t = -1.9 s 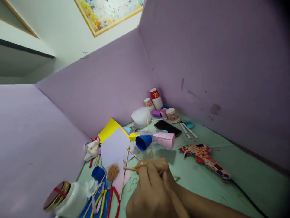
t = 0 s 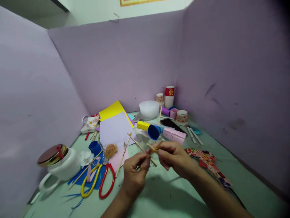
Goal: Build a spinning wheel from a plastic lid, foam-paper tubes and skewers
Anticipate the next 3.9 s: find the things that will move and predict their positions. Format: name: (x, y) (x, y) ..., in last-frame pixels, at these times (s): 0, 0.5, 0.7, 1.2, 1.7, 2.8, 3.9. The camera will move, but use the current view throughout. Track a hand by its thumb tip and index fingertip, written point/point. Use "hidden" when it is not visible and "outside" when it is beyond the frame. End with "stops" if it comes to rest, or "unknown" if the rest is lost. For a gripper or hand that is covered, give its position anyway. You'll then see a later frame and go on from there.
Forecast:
crossed skewer support tied with a rubber band: (155, 149) (161, 154) (162, 152) (156, 145) (150, 148) (147, 144) (149, 143)
left hand: (149, 159)/(152, 163) (127, 137)/(127, 139) (131, 139)/(130, 140) (129, 137)/(129, 137) (150, 154)/(149, 153) (148, 149)/(149, 148) (151, 148)/(152, 143)
right hand: (156, 151)/(148, 152) (159, 152)/(153, 158) (160, 153)/(154, 158) (156, 146)/(149, 150) (152, 151)/(148, 146) (150, 152)/(144, 144) (150, 155)/(146, 154)

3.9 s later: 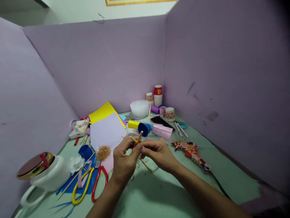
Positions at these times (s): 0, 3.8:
crossed skewer support tied with a rubber band: (138, 141) (140, 90)
left hand: (140, 145)/(141, 140) (142, 90)/(138, 92)
right hand: (139, 152)/(136, 151) (145, 108)/(147, 110)

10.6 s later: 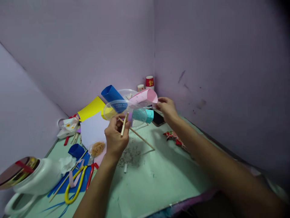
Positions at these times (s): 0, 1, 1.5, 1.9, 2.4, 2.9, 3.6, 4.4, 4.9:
plastic-lid wheel with colored foam tubes and skewer axle: (128, 109) (122, 102) (127, 105) (128, 106) (126, 107) (127, 107) (127, 109) (129, 107) (124, 110)
left hand: (130, 122)/(126, 117) (129, 122)/(122, 116) (129, 121)/(122, 116) (129, 121)/(123, 116) (129, 121)/(123, 117) (129, 124)/(123, 117) (126, 128)/(126, 122) (127, 126)/(127, 130) unknown
right hand: (155, 100)/(155, 99) (144, 108)/(126, 101) (166, 150)/(154, 147) (165, 157)/(155, 155) (155, 146)/(147, 143) (131, 131)/(126, 129) (130, 132)/(125, 128) (160, 90)/(157, 91) (135, 99)/(136, 99)

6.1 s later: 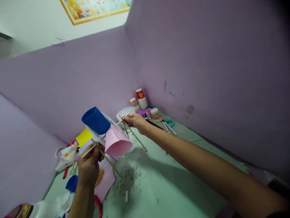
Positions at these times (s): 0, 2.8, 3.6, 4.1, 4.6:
plastic-lid wheel with colored foam tubes and skewer axle: (109, 133) (104, 148) stops
crossed skewer support tied with a rubber band: (126, 124) (114, 131) (120, 169) (126, 153) (120, 124)
crossed skewer support tied with a rubber band: (99, 148) (102, 164) stops
left hand: (102, 146)/(103, 149) (88, 168)/(79, 164) (120, 170)/(121, 172) (95, 169)/(94, 174) (100, 160)/(104, 160)
right hand: (123, 118)/(123, 120) (112, 135)/(109, 131) (119, 174)/(123, 168) (123, 158)/(124, 151) (110, 125)/(116, 125)

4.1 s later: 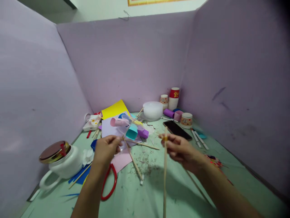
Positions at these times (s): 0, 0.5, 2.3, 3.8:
plastic-lid wheel with colored foam tubes and skewer axle: (130, 128) (130, 128) (143, 121) (149, 125)
crossed skewer support tied with a rubber band: (166, 140) (152, 112) (186, 117) (184, 118)
crossed skewer support tied with a rubber band: (125, 140) (124, 140) hidden (133, 129)
left hand: (125, 141)/(124, 145) (122, 136)/(124, 138) unknown
right hand: (166, 144)/(161, 138) (142, 109)/(149, 112) (174, 110)/(176, 119) (170, 113)/(175, 121)

